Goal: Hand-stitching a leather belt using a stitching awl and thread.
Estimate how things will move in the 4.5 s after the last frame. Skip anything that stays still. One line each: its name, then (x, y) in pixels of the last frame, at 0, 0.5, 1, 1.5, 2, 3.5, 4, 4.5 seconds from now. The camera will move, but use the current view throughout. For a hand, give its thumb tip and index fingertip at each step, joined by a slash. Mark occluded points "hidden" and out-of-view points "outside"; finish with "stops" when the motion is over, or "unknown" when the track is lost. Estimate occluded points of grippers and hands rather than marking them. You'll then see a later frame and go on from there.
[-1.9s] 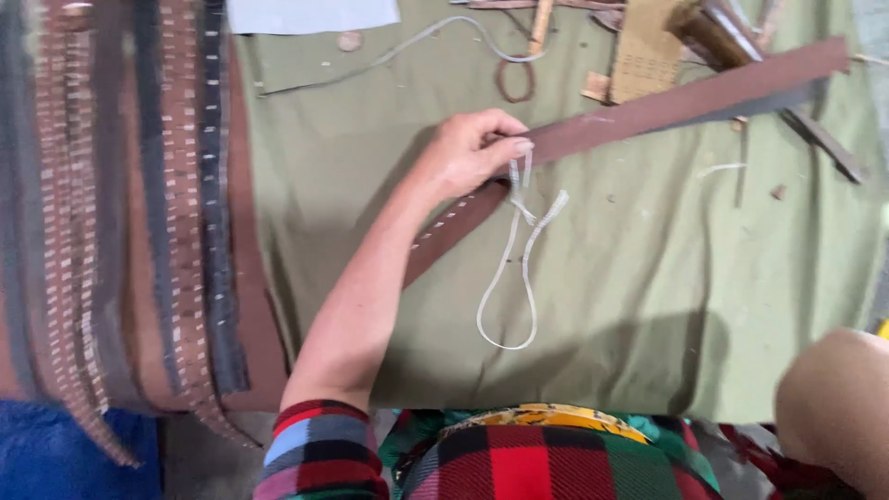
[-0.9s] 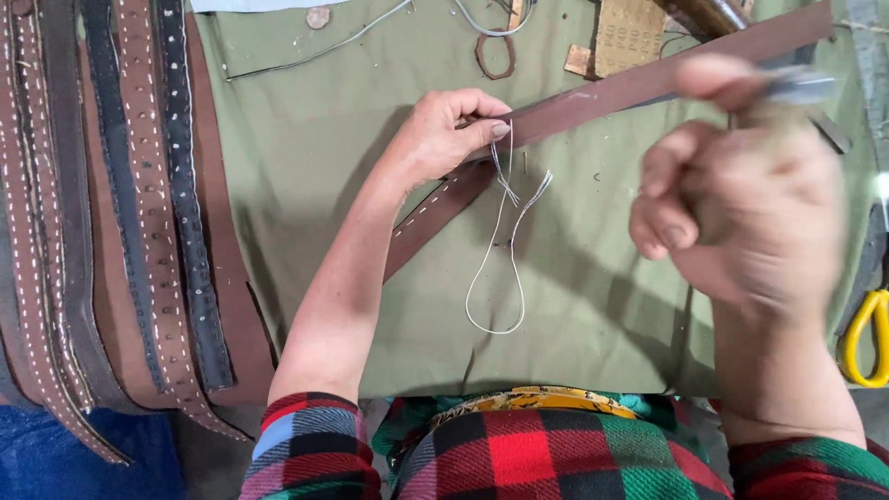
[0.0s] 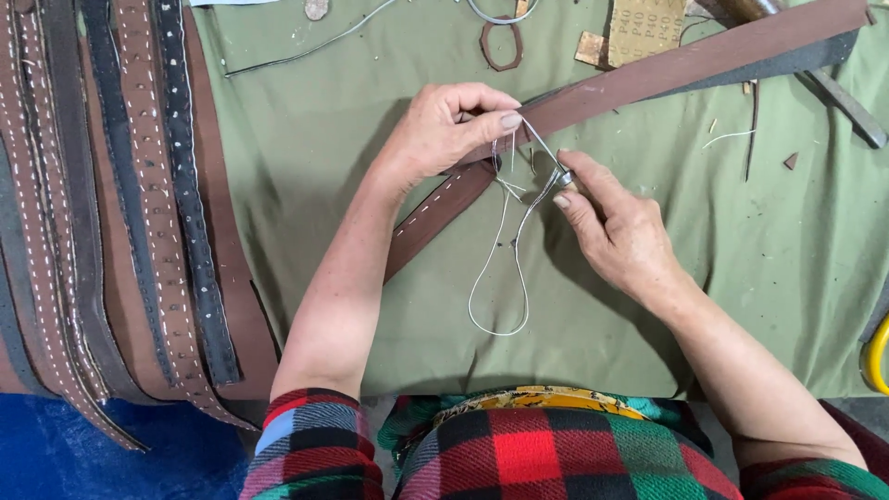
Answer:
partly stitched brown leather strap: (538, 119) (533, 122) (533, 120) (526, 110) (545, 123) (614, 192) (616, 198) (587, 187)
wooden-handled stitching awl: (567, 179) (576, 181) (577, 187) (584, 194) (586, 189) hidden hidden hidden
white stitching thread: (503, 229) (502, 228) (500, 227) (498, 227) (507, 227) (528, 281) (530, 280) (519, 269)
left hand: (515, 121)/(519, 120) (505, 120)/(519, 116) (518, 110)/(518, 122) (508, 95)/(513, 101) (526, 108)/(528, 112) (602, 168)/(607, 182) (606, 171)/(606, 190) (574, 172)/(577, 179)
right hand: (566, 198)/(567, 155) (574, 196)/(572, 162) (570, 199)/(570, 171) (575, 208)/(585, 176) (569, 204)/(584, 172) (649, 129)/(603, 133) (646, 141)/(601, 137) (616, 141)/(589, 126)

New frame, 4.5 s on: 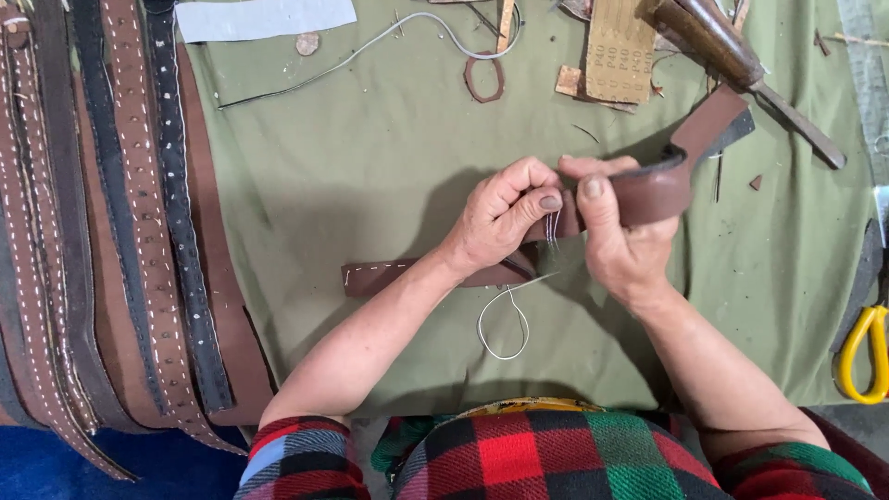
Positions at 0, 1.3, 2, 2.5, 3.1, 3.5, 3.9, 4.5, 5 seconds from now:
partly stitched brown leather strap: (569, 214) (632, 179) (591, 185) (589, 179) (587, 177) (566, 176) (579, 190) (586, 176) (563, 160)
wooden-handled stitching awl: hidden hidden hidden hidden hidden (592, 239) (611, 224) (617, 226) (613, 209)
white stitching thread: (508, 292) (540, 295) (529, 279) (520, 253) (518, 287) (534, 293) (534, 301) (541, 290) (524, 286)
left hand: (557, 200)/(560, 205) (611, 185)/(597, 200) (575, 159)/(559, 197) (581, 166)/(563, 191) (583, 170)/(571, 187) (539, 189)/(543, 179) (553, 197)/(546, 162) (562, 201)/(553, 171) (542, 179)/(533, 158)
right hand: (594, 173)/(569, 158) (646, 119)/(579, 122) (591, 124)/(546, 133) (592, 121)/(537, 134) (589, 138)/(552, 160) (608, 238)/(581, 259) (595, 242)/(604, 208) (598, 247)/(608, 220) (599, 231)/(606, 206)

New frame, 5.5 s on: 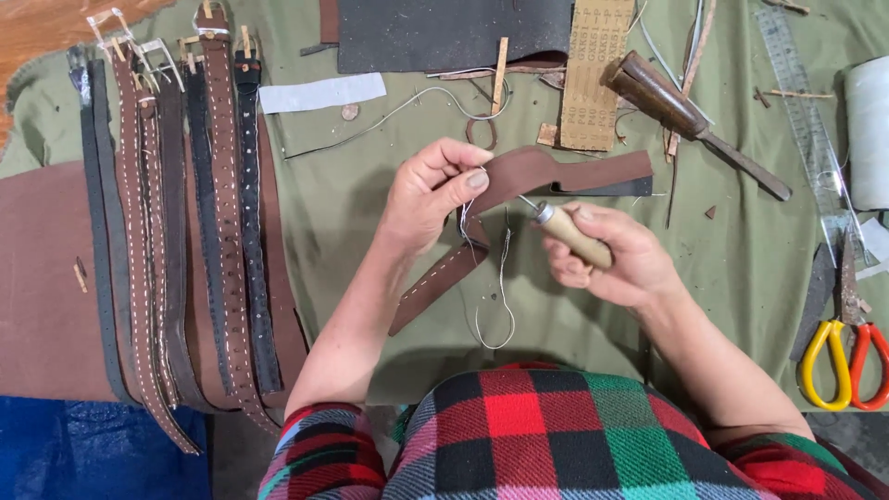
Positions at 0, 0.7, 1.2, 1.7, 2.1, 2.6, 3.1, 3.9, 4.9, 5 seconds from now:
partly stitched brown leather strap: (506, 175) (505, 165) (503, 159) (503, 159) (507, 177) (528, 185) (541, 187) (530, 190) (520, 198) (520, 199)
wooden-handled stitching awl: (558, 225) (543, 205) (539, 198) (536, 201) (527, 217) (565, 213) (559, 223) (552, 224) (547, 229) (546, 230)
white stitching thread: (493, 278) (485, 272) (482, 274) (480, 274) (480, 274) (501, 246) (497, 269) (496, 269) (488, 266) (488, 267)
left hand: (488, 179)/(486, 158) (486, 173)/(487, 161) (484, 164)/(484, 154) (482, 171)/(482, 159) (486, 186)/(483, 169) (453, 182)/(457, 163) (516, 209)/(512, 200) (490, 201)/(495, 196) (493, 223)/(476, 192) (491, 214)/(481, 196)
right hand: (570, 215)/(543, 228) (542, 222)/(550, 186) (528, 223)/(530, 186) (526, 224)/(530, 187) (532, 219)/(518, 212) (574, 228)/(552, 207) (565, 239)/(549, 213) (554, 239)/(550, 215) (545, 244)/(545, 223) (545, 245)/(545, 224)

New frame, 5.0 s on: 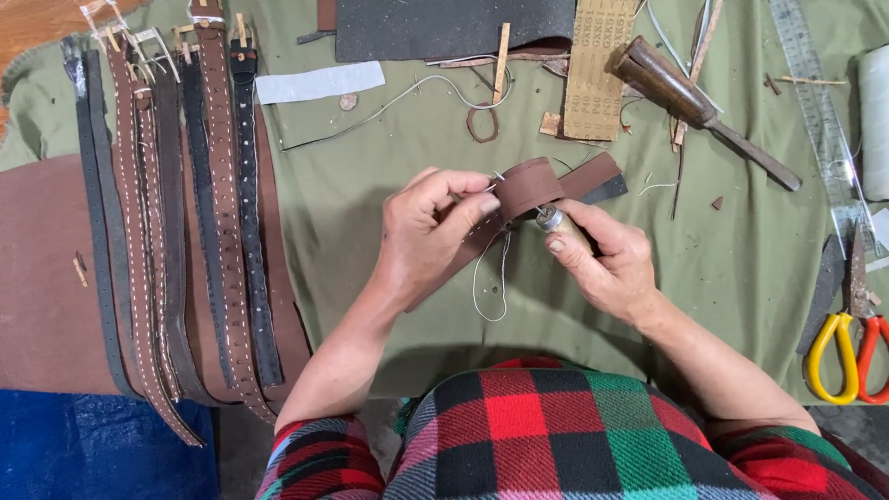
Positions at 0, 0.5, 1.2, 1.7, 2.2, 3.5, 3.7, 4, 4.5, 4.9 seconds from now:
partly stitched brown leather strap: (526, 187) (517, 199) (508, 202) (507, 204) (504, 216) (511, 215) (513, 213) (519, 207) (524, 195) (518, 208)
wooden-handled stitching awl: (553, 219) (550, 228) (541, 229) (543, 233) (543, 242) (549, 240) stops
white stitching thread: (493, 257) (480, 257) (480, 259) (479, 261) (477, 259) (483, 254) (485, 252) (486, 273) (489, 270) (484, 281)
left hand: (496, 202)/(486, 184) (463, 181)/(468, 181) (482, 191)/(482, 193) (471, 199)/(473, 201) (462, 191)/(465, 195) (485, 209)/(474, 197) (487, 206)/(485, 191) (487, 205)/(493, 190) (495, 201)/(495, 186) (493, 205)/(508, 197)
right hand: (551, 234)/(552, 213) (547, 241)/(548, 218) (542, 245)/(541, 220) (543, 244)/(538, 224) (540, 255)/(535, 228) (561, 252)/(542, 235) (561, 249)/(542, 233) stops

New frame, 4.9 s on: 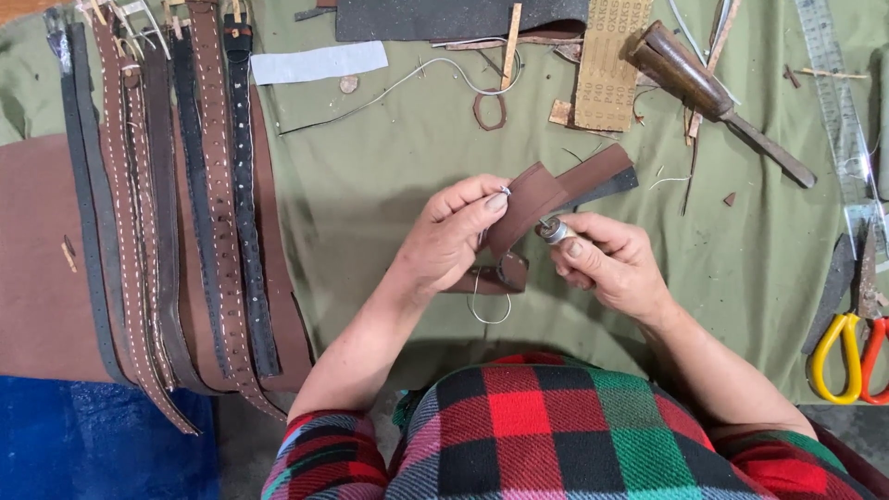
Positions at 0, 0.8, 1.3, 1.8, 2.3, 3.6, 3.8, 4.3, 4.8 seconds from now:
partly stitched brown leather strap: (525, 204) (535, 215) (537, 221) (538, 223) (539, 223) (541, 233) (541, 228) (552, 249) (550, 260)
wooden-handled stitching awl: (558, 232) (568, 239) (567, 246) (559, 247) (561, 244) (563, 255) (560, 247) (572, 269) (587, 267)
white stitching thread: (488, 278) (494, 239) (497, 240) (495, 249) (500, 270) (500, 273) (502, 271) (507, 267) (499, 277)
left hand: (499, 201)/(515, 192) (508, 212)/(524, 192) (507, 218)/(529, 198) (515, 218)/(531, 201) (517, 214)/(529, 197) (526, 223)/(534, 211) (516, 215)/(523, 206) (528, 229)/(535, 219) (532, 237)/(538, 233)
right hand: (569, 242)/(547, 226) (581, 251)/(563, 224) (586, 257)/(558, 237) (561, 261)/(539, 245) (553, 258)/(547, 241) (554, 266)/(537, 253) (556, 265)/(542, 250) (568, 287)/(546, 254) (565, 287)/(565, 253)

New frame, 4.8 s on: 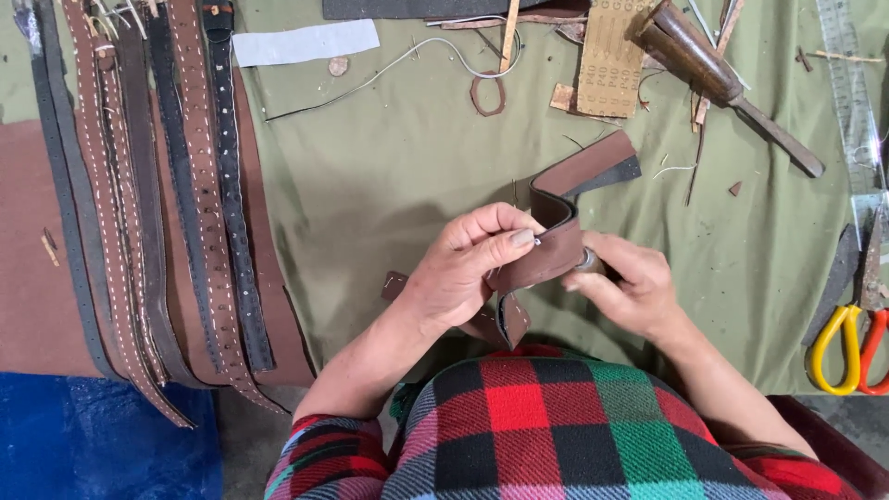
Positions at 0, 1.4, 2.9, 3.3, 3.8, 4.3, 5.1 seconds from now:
partly stitched brown leather strap: (550, 254) (544, 233) (527, 170) (506, 143) (505, 151) (499, 158) (511, 155)
wooden-handled stitching awl: (588, 260) (571, 260) (551, 214) (524, 168) (530, 188) (543, 190) (531, 182)
white stitching thread: (497, 272) (533, 218) (449, 295) (453, 260) stops
left hand: (531, 230)/(537, 225) (526, 216)/(532, 202) (504, 137)/(502, 146) (489, 104)/(482, 113) (488, 113)/(483, 124) (482, 130)/(474, 126) (487, 143)/(511, 114)
right hand: (564, 280)/(565, 245) (573, 276)/(549, 263) (529, 229)/(537, 202) (522, 167)/(514, 165) (526, 174)/(517, 184) (538, 180)/(525, 179) (525, 195)/(528, 179)

